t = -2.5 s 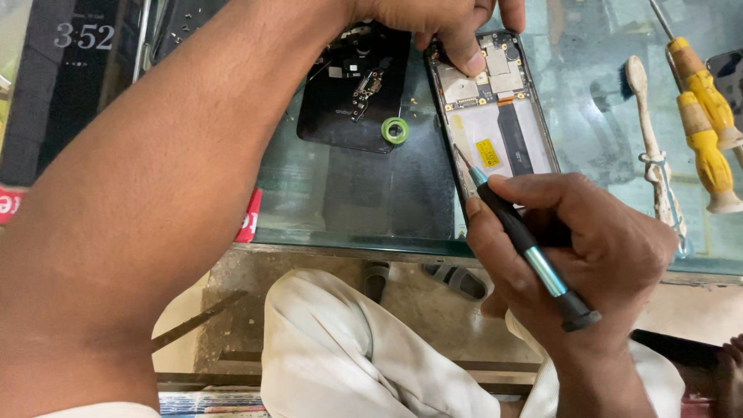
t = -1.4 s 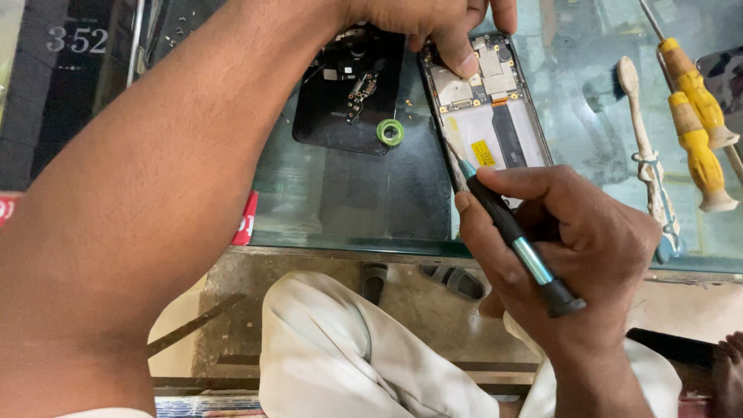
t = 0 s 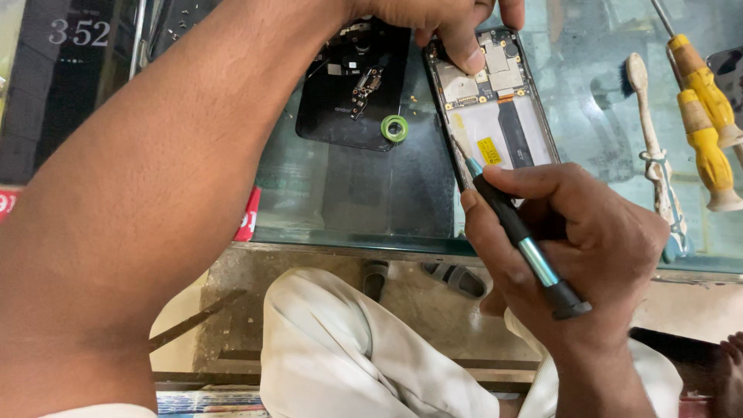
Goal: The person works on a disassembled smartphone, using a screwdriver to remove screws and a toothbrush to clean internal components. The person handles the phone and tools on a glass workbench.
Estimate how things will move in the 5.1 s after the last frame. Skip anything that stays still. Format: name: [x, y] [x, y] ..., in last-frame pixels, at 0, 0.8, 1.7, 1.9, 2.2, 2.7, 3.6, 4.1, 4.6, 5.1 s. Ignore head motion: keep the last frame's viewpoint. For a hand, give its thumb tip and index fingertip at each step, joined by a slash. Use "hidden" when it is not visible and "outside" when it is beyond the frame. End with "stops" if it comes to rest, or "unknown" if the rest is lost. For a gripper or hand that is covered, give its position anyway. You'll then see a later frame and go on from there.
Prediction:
black and teal precision screwdriver: [517, 230] [516, 225] [537, 226] [524, 225] [517, 227] [516, 226] [523, 241] [519, 230] [520, 233] [528, 240]
right hand: [477, 188]/[502, 181] [471, 187]/[495, 176] [511, 197]/[536, 186] [494, 190]/[524, 186] [491, 195]/[517, 186] [490, 193]/[518, 189] [495, 199]/[525, 200] [495, 202]/[521, 198] [496, 200]/[522, 196] [488, 191]/[516, 191]

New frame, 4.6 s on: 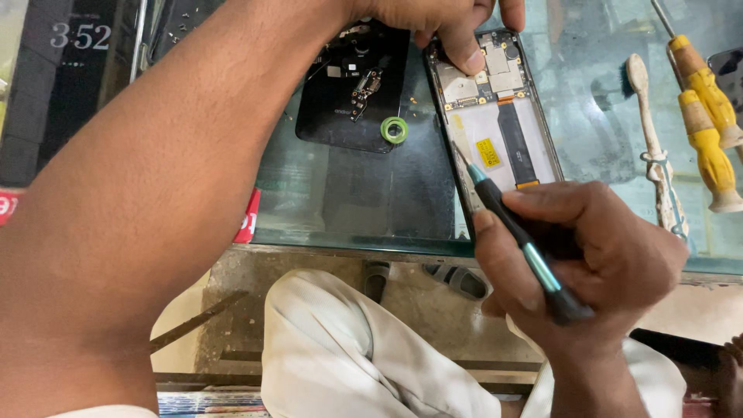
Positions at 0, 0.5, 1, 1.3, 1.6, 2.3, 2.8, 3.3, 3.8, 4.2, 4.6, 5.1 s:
black and teal precision screwdriver: [520, 235] [528, 241] [514, 212] [496, 195] [496, 185] [506, 190] [491, 195] [492, 192] [494, 210] [487, 198] [487, 204] [489, 190]
left hand: [481, 70]/[511, 25] [483, 72]/[514, 26] [478, 73]/[511, 25] [479, 77]/[514, 34] [483, 75]/[515, 31] [485, 75]/[515, 31] [483, 81]/[521, 32] [488, 82]/[524, 32] [486, 84]/[525, 34] [490, 83]/[526, 31] [484, 84]/[524, 30] [482, 76]/[514, 31]
right hand: [496, 201]/[522, 197] [488, 192]/[517, 192] [481, 188]/[502, 176] [476, 177]/[499, 160] [468, 164]/[496, 151] [475, 167]/[499, 159] [464, 174]/[495, 166] [468, 174]/[496, 167] [469, 186]/[499, 181] [467, 181]/[494, 166] [465, 179]/[493, 167] [455, 163]/[484, 150]

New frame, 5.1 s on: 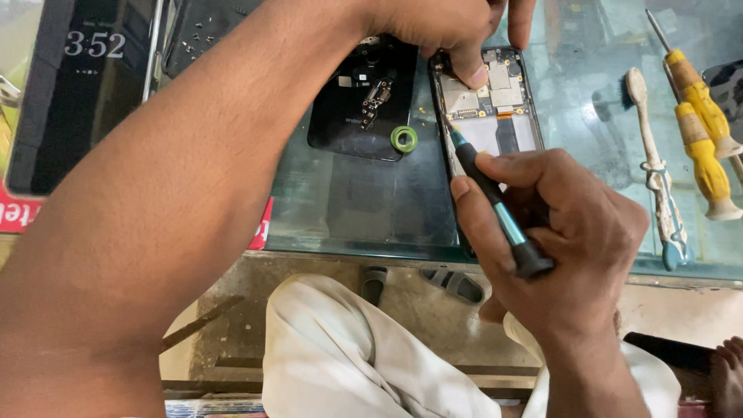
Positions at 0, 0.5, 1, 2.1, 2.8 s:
black and teal precision screwdriver: [493, 197] [479, 174] [645, 252] [571, 165] [571, 165]
white and blue toothbrush: [655, 168] [655, 168] [655, 168] [655, 168] [511, 266]
left hand: [483, 85]/[514, 42] [479, 87]/[514, 44] [474, 83]/[503, 42] [458, 87]/[496, 46] [473, 88]/[507, 44]
right hand: [460, 171]/[488, 158] [457, 171]/[486, 156] [625, 213]/[637, 189] [675, 215]/[704, 201] [538, 325]/[533, 275]

